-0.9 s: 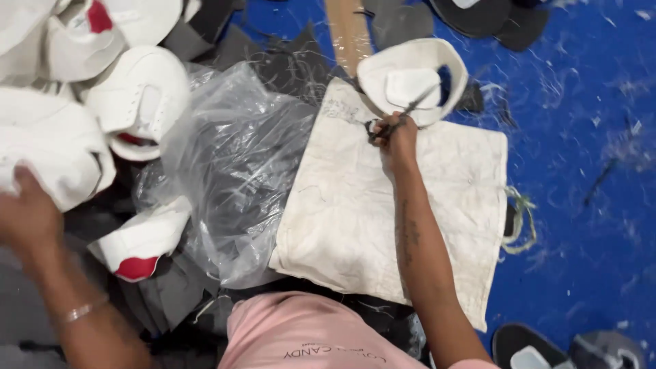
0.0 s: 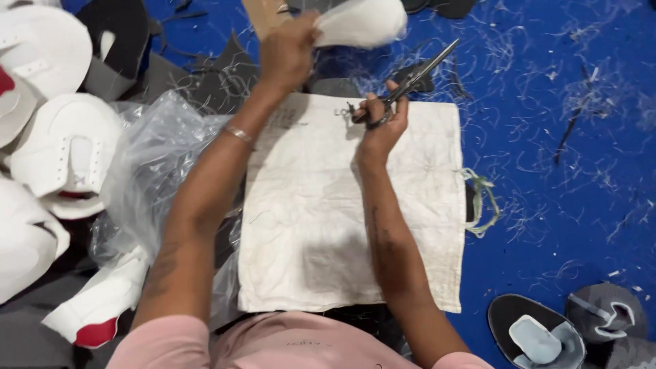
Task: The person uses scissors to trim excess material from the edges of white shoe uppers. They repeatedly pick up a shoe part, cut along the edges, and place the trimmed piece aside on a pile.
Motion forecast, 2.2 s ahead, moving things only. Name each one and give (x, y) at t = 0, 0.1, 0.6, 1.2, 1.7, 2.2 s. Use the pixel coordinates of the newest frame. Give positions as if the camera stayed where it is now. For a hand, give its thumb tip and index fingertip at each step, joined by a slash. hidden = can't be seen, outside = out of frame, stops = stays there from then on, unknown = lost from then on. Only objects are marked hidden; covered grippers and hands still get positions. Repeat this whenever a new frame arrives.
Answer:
black-handled scissors: (400, 90) (398, 92) (355, 90) (321, 127) (284, 217) (285, 218)
white shoe upper: (361, 23) (331, 14) (276, 103) (260, 135) (265, 138) (265, 131)
left hand: (315, 29)/(317, 16) (309, 27)/(311, 12) (244, 127)/(252, 125) (256, 152)/(269, 142) (267, 141)/(264, 143) (258, 148)/(269, 137)
right hand: (372, 95)/(387, 83) (370, 94)/(386, 82) (326, 101)/(343, 85) (304, 141)/(314, 130) (273, 229)/(278, 220) (274, 228)/(279, 220)

